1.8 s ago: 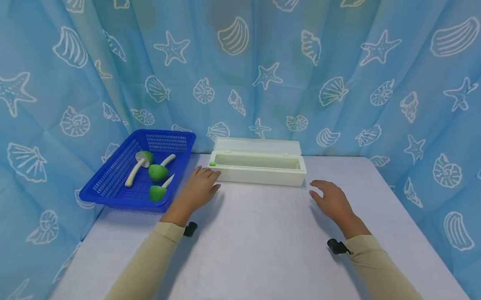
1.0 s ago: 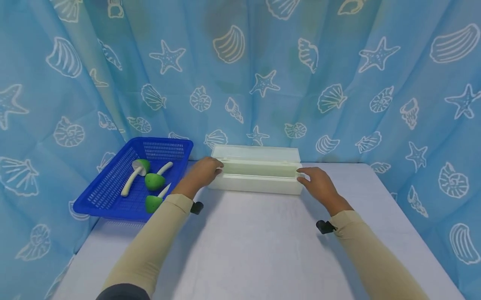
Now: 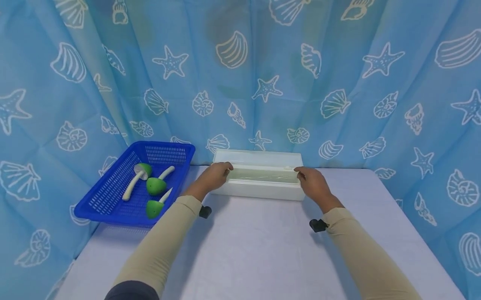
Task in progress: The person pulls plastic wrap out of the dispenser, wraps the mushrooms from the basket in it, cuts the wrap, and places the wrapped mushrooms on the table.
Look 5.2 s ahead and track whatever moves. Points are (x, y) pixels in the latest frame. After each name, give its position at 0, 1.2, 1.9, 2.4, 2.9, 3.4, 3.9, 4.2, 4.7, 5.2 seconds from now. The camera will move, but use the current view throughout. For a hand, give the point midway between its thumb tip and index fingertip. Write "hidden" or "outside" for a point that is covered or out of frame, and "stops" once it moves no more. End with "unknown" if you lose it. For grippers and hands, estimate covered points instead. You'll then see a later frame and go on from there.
left hand: (235, 170) (242, 174) (232, 173) (228, 173) stops

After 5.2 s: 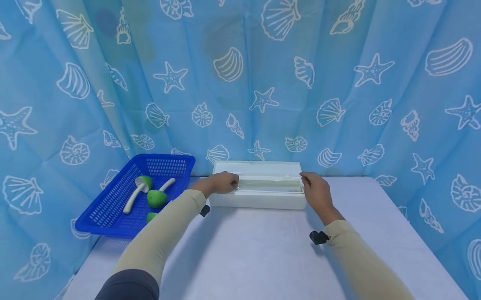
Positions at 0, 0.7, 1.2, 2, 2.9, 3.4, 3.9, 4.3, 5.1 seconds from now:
left hand: (240, 184) (239, 185) (238, 190) (236, 178) (236, 184) (238, 186) (232, 179) (238, 187) (235, 187)

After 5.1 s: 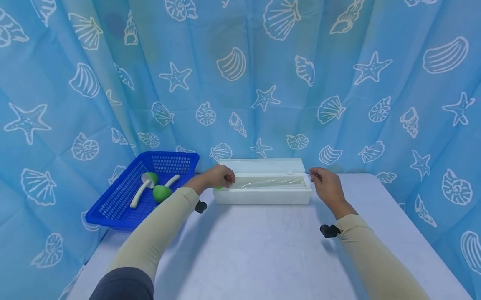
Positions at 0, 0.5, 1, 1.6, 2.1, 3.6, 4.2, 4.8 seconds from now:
clear plastic wrap sheet: (271, 180) (272, 181) (270, 178) (271, 174) (270, 171) (268, 166) (267, 159) (264, 155)
left hand: (238, 183) (240, 188) (237, 175) (238, 169) (235, 170) (229, 153) (226, 144) (220, 140)
right hand: (312, 172) (312, 173) (311, 167) (312, 160) (313, 156) (318, 145) (319, 136) (320, 129)

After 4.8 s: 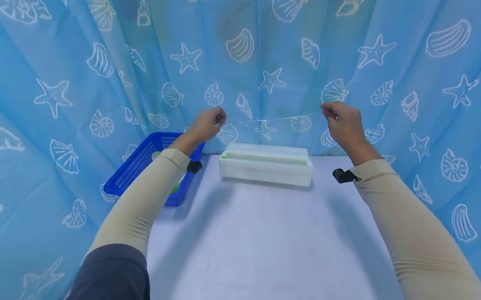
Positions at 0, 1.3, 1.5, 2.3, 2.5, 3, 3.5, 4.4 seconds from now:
clear plastic wrap sheet: (271, 136) (271, 130) (271, 130) (270, 144) (270, 165) (267, 208) (261, 221) (263, 225)
left hand: (229, 122) (223, 115) (223, 113) (214, 141) (214, 164) (222, 231) (211, 243) (217, 239)
right hand: (324, 110) (329, 90) (331, 88) (337, 114) (338, 148) (315, 220) (293, 265) (333, 229)

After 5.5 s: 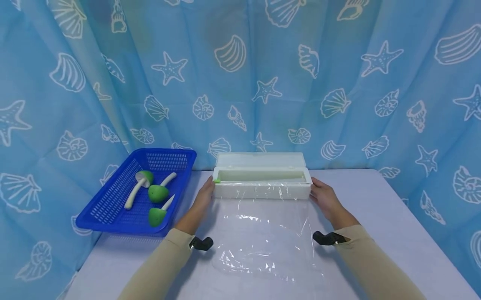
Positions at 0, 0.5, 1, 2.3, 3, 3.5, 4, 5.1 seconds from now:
green-capped mushroom with long white stem: (139, 185) (139, 185) (139, 185) (139, 185) (140, 183) (141, 182) hidden (208, 175)
left hand: (217, 179) (217, 177) (218, 177) (197, 159) unknown

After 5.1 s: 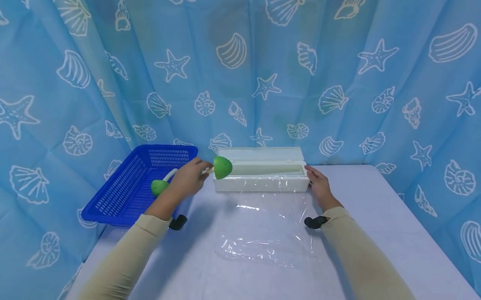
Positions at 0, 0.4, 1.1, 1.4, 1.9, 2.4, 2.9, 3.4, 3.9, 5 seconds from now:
clear plastic wrap sheet: (265, 225) (265, 225) (265, 225) (265, 225) (265, 225) (265, 225) (266, 219) (266, 214) (264, 207) (263, 204)
green-capped mushroom with long white stem: (210, 170) (241, 194) (269, 228) (269, 230) (270, 237) (270, 240) (268, 242) (268, 242) (267, 224) (265, 216)
left hand: (216, 171) (244, 193) (269, 224) (269, 228) (267, 230) (255, 237) (233, 253) (234, 244) (237, 219) (242, 220)
right hand: (308, 168) (308, 168) (308, 167) (309, 167) (314, 169) (312, 215) (306, 260) (308, 250) (301, 215) (291, 214)

